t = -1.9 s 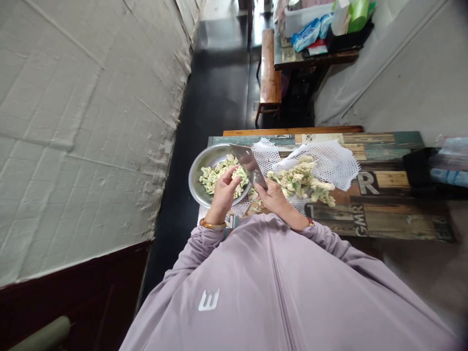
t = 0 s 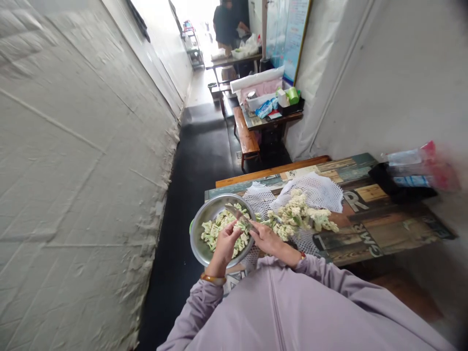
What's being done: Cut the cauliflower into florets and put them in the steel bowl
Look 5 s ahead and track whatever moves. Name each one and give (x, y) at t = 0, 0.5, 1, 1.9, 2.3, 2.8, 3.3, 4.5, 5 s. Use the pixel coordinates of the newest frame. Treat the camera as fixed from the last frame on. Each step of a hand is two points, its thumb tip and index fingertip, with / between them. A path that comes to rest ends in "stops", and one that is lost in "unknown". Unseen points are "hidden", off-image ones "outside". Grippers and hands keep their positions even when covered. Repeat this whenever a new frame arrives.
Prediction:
steel cleaver: (238, 215) (238, 216) (237, 217) (239, 214) (235, 215) (233, 222) (238, 226) (251, 222) (250, 228)
cauliflower sprig: (239, 226) (237, 230) (234, 233) (222, 238) (221, 239) (225, 237) (236, 238) (250, 235) (251, 237)
left hand: (243, 228)/(241, 219) (240, 232)/(238, 223) (234, 234)/(235, 226) (218, 231)/(225, 231) (224, 238)/(227, 231) (229, 238)/(230, 230) (240, 237)/(241, 234) (256, 236)/(256, 239) (258, 238)/(255, 240)

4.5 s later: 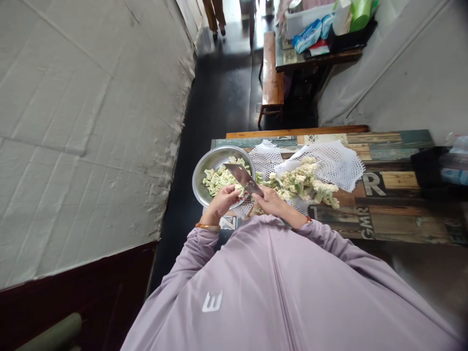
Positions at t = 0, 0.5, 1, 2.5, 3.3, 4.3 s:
steel cleaver: (243, 177) (241, 183) (252, 179) (282, 182) (284, 188) (271, 193)
cauliflower sprig: (239, 189) (240, 191) (245, 187) (274, 185) (279, 193) (267, 199)
left hand: (244, 191)/(245, 194) (246, 193)/(243, 194) (249, 191)/(247, 191) (280, 186)/(274, 192) (282, 196)/(274, 200) (271, 204)/(262, 208)
right hand: (252, 194)/(245, 189) (253, 197)/(245, 193) (259, 196)/(259, 198) (289, 195)/(281, 188) (297, 204)/(287, 196) (285, 208)/(277, 206)

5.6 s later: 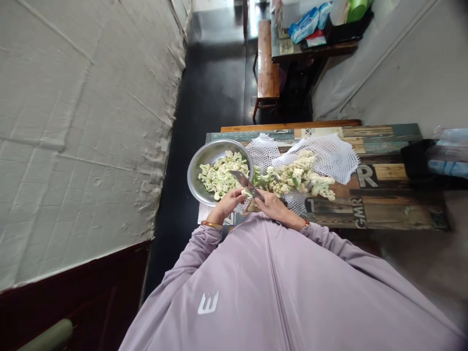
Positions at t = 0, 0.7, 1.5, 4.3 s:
steel cleaver: (246, 183) (232, 182) (270, 156) (304, 179)
right hand: (256, 199)/(249, 192) (243, 194)/(234, 187) (264, 171)/(264, 169) (307, 194)/(303, 196)

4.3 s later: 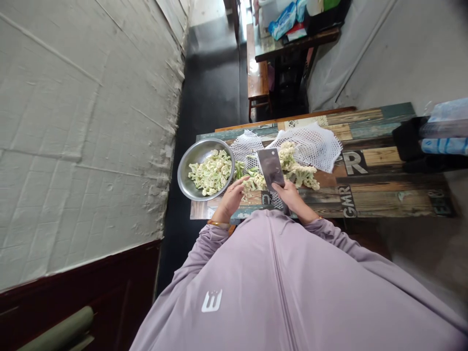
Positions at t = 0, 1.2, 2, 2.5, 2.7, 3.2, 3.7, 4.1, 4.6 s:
steel cleaver: (271, 169) (214, 162) (213, 162) (216, 161) (216, 161) (218, 160) (221, 158) (216, 159) (205, 163)
cauliflower sprig: (250, 182) (210, 173) (205, 170) (209, 168) (210, 169) (212, 168) (215, 167) (217, 166) (209, 167)
left hand: (245, 185)/(249, 178) (206, 175)/(211, 170) (204, 173)/(207, 164) (208, 171)/(210, 162) (209, 171)/(211, 162) (213, 168)/(213, 159) (218, 166)/(220, 158) (220, 166)/(219, 160) (213, 170)/(211, 167)
right hand: (272, 183)/(273, 186) (219, 179)/(228, 186) (215, 178)/(223, 185) (219, 177)/(225, 183) (220, 178)/(226, 183) (223, 177)/(224, 181) (225, 174)/(224, 174) (223, 172)/(218, 165) (215, 173)/(211, 170)

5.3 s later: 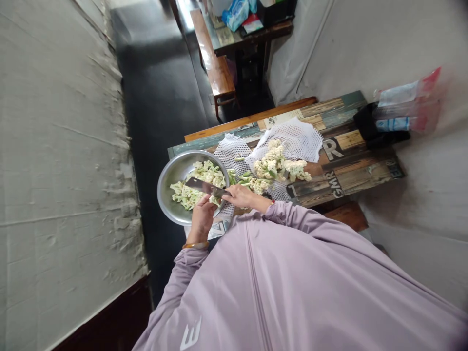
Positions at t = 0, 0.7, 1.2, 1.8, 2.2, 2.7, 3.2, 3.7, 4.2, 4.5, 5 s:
steel cleaver: (206, 187) (202, 171) (307, 149) (299, 168) (283, 163) (257, 187) (256, 190) (273, 167) (254, 174) (242, 182) (229, 193)
cauliflower sprig: hidden hidden (260, 184) (261, 184) (262, 184) (263, 193) (265, 194) (263, 189) (245, 191) (235, 193) (226, 199)
left hand: (217, 203)/(214, 195) (184, 197)/(179, 195) (255, 184)/(253, 181) unknown
right hand: (223, 196)/(226, 199) (216, 183)/(217, 185) (295, 162)/(293, 163) (300, 183)/(297, 184) (287, 182)/(282, 184) (276, 192)/(266, 186) (275, 193)/(266, 189) (280, 184)/(279, 187) (269, 194)/(275, 201) (259, 198)/(262, 205) (248, 205)/(241, 203)

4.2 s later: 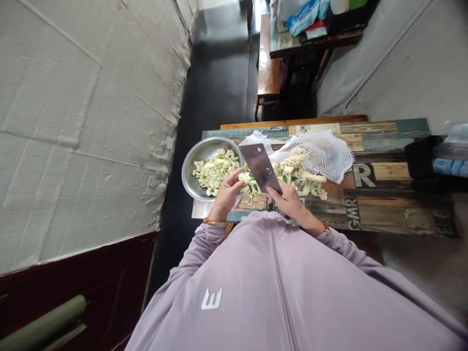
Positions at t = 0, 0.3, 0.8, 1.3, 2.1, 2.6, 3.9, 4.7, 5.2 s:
steel cleaver: (260, 167) (246, 171) (234, 177) (229, 173) (224, 173) (231, 165) (310, 170) (294, 163) (253, 184)
cauliflower sprig: (248, 180) (239, 180) (229, 181) (227, 182) (225, 181) (223, 183) hidden hidden hidden
cauliflower sprig: hidden hidden hidden hidden hidden hidden (279, 176) (267, 181) (260, 182)
left hand: (246, 182)/(244, 170) (239, 179)/(239, 172) (230, 181)/(232, 180) (230, 182)/(232, 184) (230, 185)/(230, 178) (220, 187)/(224, 179) (275, 189)/(276, 185) (263, 182)/(267, 177) (268, 188)/(264, 184)
right hand: (268, 189)/(272, 198) (257, 189)/(259, 197) (246, 193)/(241, 190) (241, 191)/(236, 185) (238, 189)/(232, 186) (238, 182)/(241, 190) (301, 184)/(300, 186) (292, 183)/(290, 183) (276, 195)/(266, 185)

